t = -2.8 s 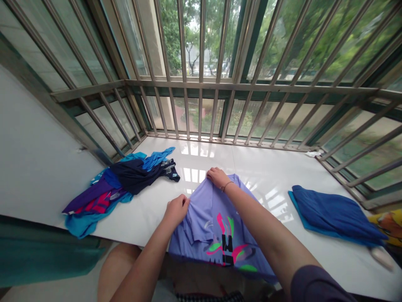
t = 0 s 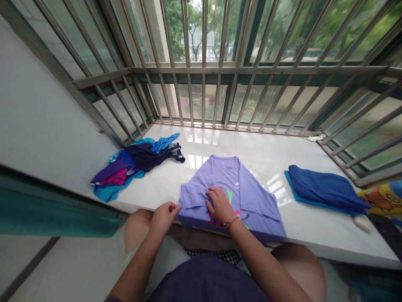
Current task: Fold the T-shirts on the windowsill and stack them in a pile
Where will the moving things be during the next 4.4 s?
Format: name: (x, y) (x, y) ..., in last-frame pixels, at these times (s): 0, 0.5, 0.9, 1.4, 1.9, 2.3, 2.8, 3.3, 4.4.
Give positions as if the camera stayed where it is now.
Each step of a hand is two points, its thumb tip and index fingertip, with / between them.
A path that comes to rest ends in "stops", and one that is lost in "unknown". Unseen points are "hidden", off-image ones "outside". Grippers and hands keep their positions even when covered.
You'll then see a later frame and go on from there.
left hand: (179, 207)/(177, 213) (185, 191)/(180, 196) (178, 192)/(176, 196) (200, 188)/(198, 179) (216, 164)/(215, 156) (216, 160)/(213, 152) (243, 171)/(244, 165) (243, 173)/(243, 165) (246, 175)/(241, 161)
right hand: (207, 201)/(205, 195) (207, 201)/(204, 195) (207, 201)/(205, 195) (207, 202)/(205, 195) (206, 202)/(205, 196) (208, 204)/(208, 197) (241, 205)/(240, 208) (273, 198)/(276, 197) (258, 205)/(266, 194)

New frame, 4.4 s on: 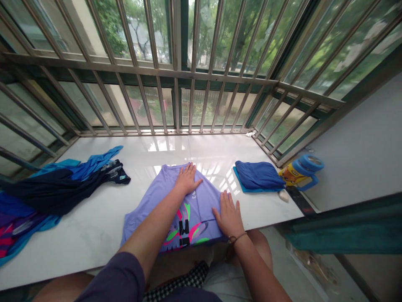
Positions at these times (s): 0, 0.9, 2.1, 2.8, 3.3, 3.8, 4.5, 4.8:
lavender T-shirt with neon print: (184, 210) (182, 209) (177, 211) (174, 212) (175, 212) (176, 213) (179, 205) (178, 215)
left hand: (202, 179)/(196, 166) (164, 167)/(161, 167) (160, 205)/(160, 200) (147, 207)/(153, 207) (157, 200)/(158, 201) (153, 185)/(155, 186) (147, 165)/(146, 165) (138, 188)/(140, 187)
right hand: (215, 207)/(221, 193) (198, 168)/(197, 167) (195, 197)/(194, 199) (194, 193)/(194, 189) (196, 189)/(194, 189) (196, 175)/(196, 176) (204, 161)/(203, 160) (210, 180)/(208, 179)

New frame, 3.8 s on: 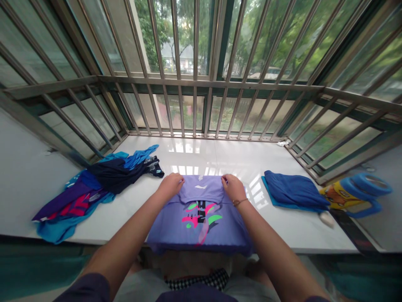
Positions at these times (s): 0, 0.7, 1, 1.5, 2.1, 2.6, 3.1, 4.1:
lavender T-shirt with neon print: (201, 212) (203, 206) (203, 214) (201, 216) (205, 216) (206, 218) stops
left hand: (183, 183)/(183, 183) (178, 163)/(177, 164) (171, 183)/(172, 182) (165, 196)/(165, 193) (165, 186)/(162, 191) (167, 193)/(164, 193) (168, 193)/(163, 189) (165, 203)/(165, 194)
right hand: (222, 179)/(221, 180) (231, 166)/(229, 166) (237, 186)/(234, 185) (237, 212)/(233, 210) (242, 211)/(238, 209) (249, 206)/(246, 202) (209, 219)/(206, 212) (174, 217)/(173, 215)

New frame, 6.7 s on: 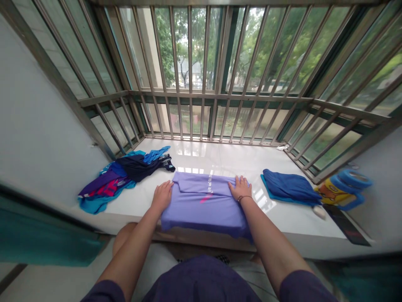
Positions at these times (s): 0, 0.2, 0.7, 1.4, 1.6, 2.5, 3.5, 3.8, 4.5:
lavender T-shirt with neon print: (206, 201) (206, 202) (210, 201) (211, 193) (211, 194) (227, 210) (216, 208) stops
left hand: (170, 189)/(173, 184) (168, 184)/(171, 179) (185, 173)/(183, 171) (173, 193)/(180, 189) (172, 194)/(177, 187) (175, 211)/(177, 212) (192, 207)/(190, 208) (197, 207)/(192, 211) (185, 199)/(185, 201)
right hand: (229, 182)/(236, 176) (236, 181)/(236, 176) (238, 178)/(238, 177) (249, 199)/(241, 196) (250, 201)/(242, 197) (265, 210)/(270, 216) (201, 219)/(194, 212) (204, 207)/(199, 202) (197, 223)/(190, 219)

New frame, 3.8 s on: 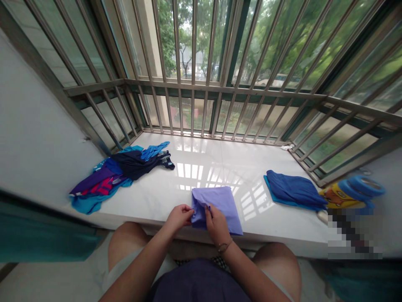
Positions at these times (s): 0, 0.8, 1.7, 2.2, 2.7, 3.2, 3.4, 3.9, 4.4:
lavender T-shirt with neon print: (217, 209) (216, 210) (321, 156) (295, 188) stops
navy T-shirt with gray shoulders: (138, 163) (138, 163) (138, 163) (138, 163) (138, 163) (176, 180) (186, 188) (184, 187) (189, 195)
left hand: (197, 209)/(192, 212) (185, 200)/(185, 201) (185, 203)/(184, 206) (184, 203)/(184, 207) (156, 170)/(151, 161) (179, 197)/(181, 191) (179, 200)/(183, 194) (180, 200)/(183, 193) (188, 211)/(191, 205)
right hand: (205, 210)/(200, 204) (197, 225)/(190, 221) (314, 164)/(317, 160) (252, 198)/(254, 192) (246, 208)/(249, 201) (246, 208)/(249, 201) (246, 208)/(249, 201) (247, 208)/(250, 201) (224, 213)/(226, 209)

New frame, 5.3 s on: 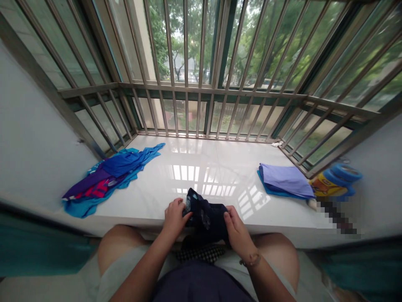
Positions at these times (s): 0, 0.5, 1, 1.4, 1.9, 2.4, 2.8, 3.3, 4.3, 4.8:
navy T-shirt with gray shoulders: (206, 220) (202, 225) (199, 234) (202, 206) (203, 198) (202, 202) (201, 202) (200, 201) stops
left hand: (189, 213)/(187, 207) (159, 205)/(154, 209) unknown
right hand: (225, 211)/(221, 216) (243, 224)/(242, 205) (257, 222)/(262, 217) (232, 164)/(237, 159) (219, 213)/(218, 203) (231, 179)/(236, 177) (233, 175)/(235, 175) (230, 180)/(228, 178) (213, 181)/(212, 173) (212, 180)/(212, 171)

